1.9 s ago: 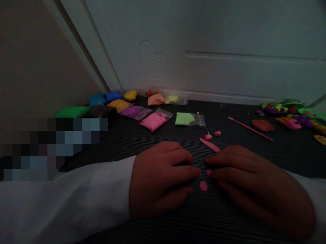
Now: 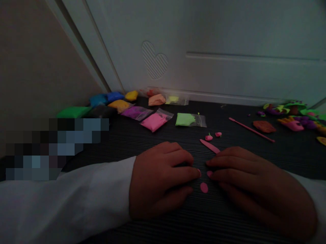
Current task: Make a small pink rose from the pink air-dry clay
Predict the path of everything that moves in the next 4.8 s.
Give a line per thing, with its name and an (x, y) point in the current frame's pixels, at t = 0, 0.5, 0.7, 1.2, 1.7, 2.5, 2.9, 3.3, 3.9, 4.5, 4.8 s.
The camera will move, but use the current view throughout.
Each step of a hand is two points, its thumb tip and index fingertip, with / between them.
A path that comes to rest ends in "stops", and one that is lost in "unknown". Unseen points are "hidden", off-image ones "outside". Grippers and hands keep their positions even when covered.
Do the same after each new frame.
left hand: (190, 191)/(202, 178) (190, 190)/(203, 178) (190, 191)/(203, 178) (189, 189)/(202, 178) (189, 189)/(202, 178) (193, 198)/(205, 173) (193, 195)/(195, 186) (193, 195)/(197, 185) (193, 196)/(195, 186) (193, 195)/(196, 187) (192, 196)/(199, 184)
right hand: (227, 183)/(208, 181) (227, 183)/(208, 181) (226, 182)/(208, 182) (226, 184)/(209, 182) (226, 183)/(208, 180) (225, 183)/(207, 179) (224, 189)/(204, 182) (222, 194)/(202, 181) (221, 195)/(199, 175) stops

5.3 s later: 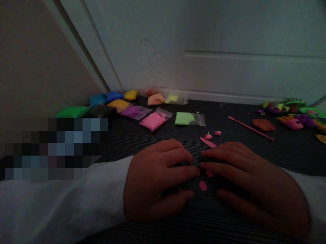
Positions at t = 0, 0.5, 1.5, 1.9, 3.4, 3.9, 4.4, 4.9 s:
small pink clay piece: (184, 169) (184, 169) (184, 169) (185, 169) (189, 158) (189, 158) (195, 161) (205, 163)
left hand: (191, 193)/(202, 177) (191, 195)/(204, 175) (181, 172)/(187, 168) (184, 168)/(188, 171) (185, 159)/(193, 159) (185, 159)/(193, 160) (189, 167)/(198, 161) (204, 189)/(207, 166)
right hand: (219, 188)/(201, 170) (220, 184)/(204, 170) (226, 179)/(208, 174) (227, 179)/(208, 173) (219, 172)/(204, 164) (223, 172)/(206, 160) (219, 175)/(203, 167) (223, 172)/(205, 161)

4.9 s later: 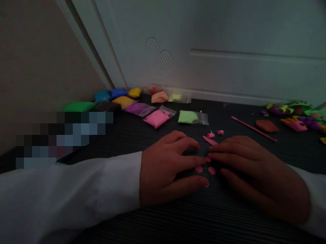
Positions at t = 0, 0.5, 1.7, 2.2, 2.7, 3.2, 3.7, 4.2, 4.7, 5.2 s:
left hand: (207, 184)/(209, 164) (207, 185)/(212, 162) (202, 172)/(205, 156) (203, 173)/(205, 158) (202, 174)/(205, 159) (205, 181)/(209, 161) (205, 183)/(208, 160) (207, 184)/(209, 164) (207, 185)/(210, 164) (206, 188)/(210, 163)
right hand: (226, 170)/(208, 158) (225, 171)/(208, 163) (220, 174)/(206, 162) (220, 172)/(206, 158) (222, 176)/(205, 165) (221, 175)/(205, 166) (224, 174)/(209, 169) (223, 174)/(206, 165) (223, 174)/(210, 166) (223, 172)/(209, 165)

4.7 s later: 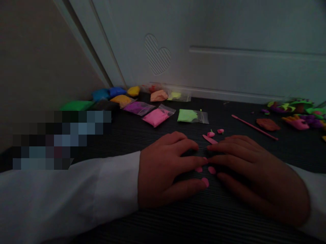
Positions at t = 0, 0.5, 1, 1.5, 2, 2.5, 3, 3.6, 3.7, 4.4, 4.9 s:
left hand: (206, 186)/(210, 164) (206, 188)/(210, 163) (205, 189)/(209, 161) (206, 188)/(209, 162) (206, 186)/(207, 164) (205, 187)/(207, 163) (203, 185)/(207, 163) (197, 181)/(206, 162) stops

